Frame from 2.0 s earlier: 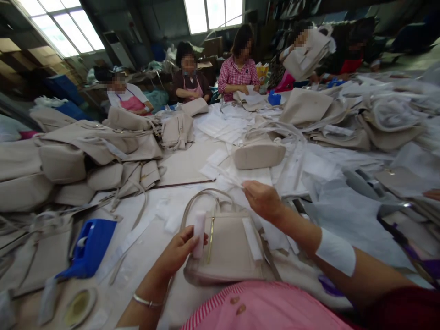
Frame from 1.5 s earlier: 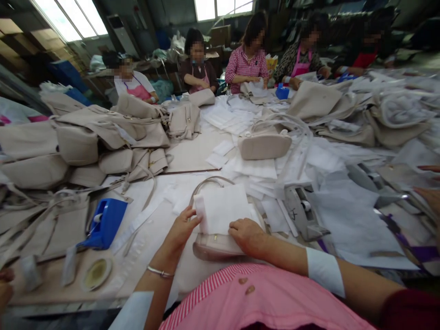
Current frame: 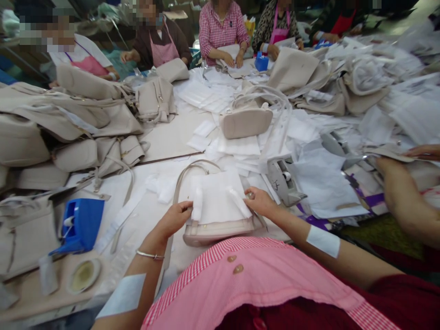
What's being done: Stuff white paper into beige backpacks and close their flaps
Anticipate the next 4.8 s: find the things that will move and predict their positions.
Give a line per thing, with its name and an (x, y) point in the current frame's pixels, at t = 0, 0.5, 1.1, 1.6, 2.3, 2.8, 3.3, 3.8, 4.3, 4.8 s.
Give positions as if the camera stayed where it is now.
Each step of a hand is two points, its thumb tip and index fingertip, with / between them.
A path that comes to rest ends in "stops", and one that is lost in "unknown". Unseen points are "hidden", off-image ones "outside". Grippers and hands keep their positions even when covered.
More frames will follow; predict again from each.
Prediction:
beige backpack with straps: (219, 218) (218, 216) (219, 217) (218, 217) (223, 219) (237, 227) (248, 221) (235, 219) (235, 219) (218, 229)
left hand: (195, 212)/(200, 207) (188, 211)/(188, 217) (176, 206)/(174, 213) (162, 180)/(157, 185) unknown
right hand: (245, 200)/(245, 195) (244, 201)/(245, 200) (245, 201)/(251, 206) (246, 182)/(247, 187) (225, 196)/(219, 200) (269, 237)/(257, 243) (276, 275)/(260, 280) (222, 194)/(211, 201) (220, 166)/(206, 173) (207, 212)/(201, 211)

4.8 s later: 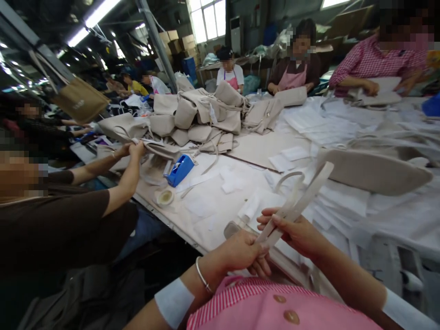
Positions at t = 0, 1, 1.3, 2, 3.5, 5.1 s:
beige backpack with straps: (275, 238) (266, 219) (267, 221) (262, 214) (268, 225) (260, 210)
long translucent white paper strip: hidden (220, 175) (211, 141) (210, 144) (225, 245) (244, 222)
left hand: (275, 245)/(270, 261) (226, 171)/(225, 172) (210, 134)/(207, 133) (209, 130)/(209, 133) (205, 246)/(205, 240) (211, 184)/(207, 182)
right hand: (275, 216)/(266, 212) (270, 197)/(267, 199) (273, 196)/(269, 198) (276, 195)/(270, 199) (273, 200)/(267, 202) (274, 195)/(270, 197)

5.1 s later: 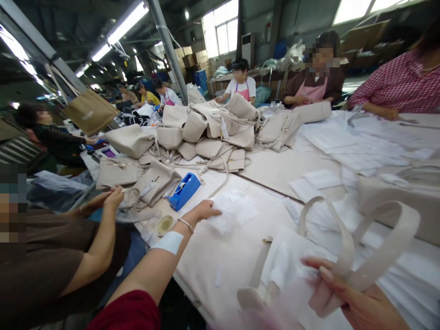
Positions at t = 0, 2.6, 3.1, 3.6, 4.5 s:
beige backpack with straps: (299, 289) (298, 297) hidden hidden outside
long translucent white paper strip: (275, 307) (280, 316) hidden hidden outside
left hand: (221, 218)/(216, 214) (202, 205)/(200, 203) (203, 203)/(201, 203) (202, 200)/(199, 205) (308, 250)/(298, 242)
right hand: (324, 270)/(311, 263) (311, 266)/(300, 258) unknown

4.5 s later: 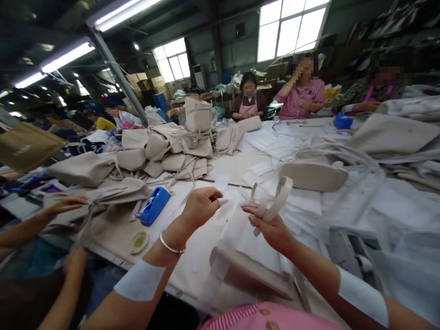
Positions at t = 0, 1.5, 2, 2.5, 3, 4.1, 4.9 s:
beige backpack with straps: (254, 257) (259, 267) (247, 253) (247, 249) (261, 258) (270, 267) (267, 266)
long translucent white paper strip: (223, 252) (229, 266) (224, 265) (224, 252) (233, 258) (232, 264) (238, 271)
right hand: (251, 217)/(244, 211) (248, 233)/(245, 234) (246, 230)/(249, 232) (244, 220)/(244, 224) (247, 227)/(243, 223) (284, 208)/(278, 210) (256, 226)/(251, 221)

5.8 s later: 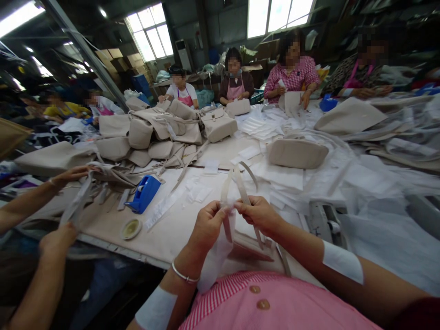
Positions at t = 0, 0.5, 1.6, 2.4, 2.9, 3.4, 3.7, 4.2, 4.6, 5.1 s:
long translucent white paper strip: (219, 249) (221, 232) (217, 242) (218, 241) (223, 232) (219, 232) (222, 229) (223, 231) (223, 239) (225, 234)
left hand: (228, 209)/(229, 211) (208, 205)/(212, 195) (233, 214)/(230, 222) (230, 216)/(232, 223) (222, 221)/(219, 211) (220, 216)/(222, 214) (219, 224)/(221, 222) (222, 223)/(224, 222) (226, 222)/(229, 219) (229, 214)/(231, 212)
right hand: (235, 206)/(240, 212) (241, 199)/(243, 203) (257, 168)/(251, 171) (240, 199)/(228, 197) (235, 184)/(232, 186) (226, 211)/(219, 209) (229, 194)/(226, 196) (230, 192)/(228, 194) (234, 193)/(230, 196) (233, 208)/(227, 208)

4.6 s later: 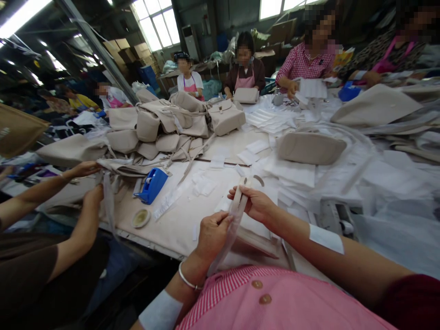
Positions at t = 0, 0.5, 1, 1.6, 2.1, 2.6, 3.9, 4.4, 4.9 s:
beige backpack with straps: (251, 234) (251, 238) (247, 236) (247, 243) (241, 239) (240, 245) (248, 248) stops
long translucent white paper strip: (228, 234) (230, 229) (230, 220) (226, 218) (222, 226) (217, 231) (229, 213) (229, 215) (232, 212)
left hand: (231, 217)/(234, 214) (234, 209)/(237, 207) (229, 232)/(232, 233) (235, 221)/(238, 226) (186, 292)/(192, 288) (181, 267)/(179, 265) (237, 223)/(238, 224) (236, 224)/(237, 229) (236, 225)/(239, 233)
right hand: (240, 188)/(237, 190) (239, 203)/(233, 203) (235, 189)/(232, 185) (230, 198)/(229, 192) (242, 180)/(244, 175) (226, 199)/(225, 197) (224, 208)/(223, 207) (226, 203)/(226, 202) (228, 199)/(229, 198)

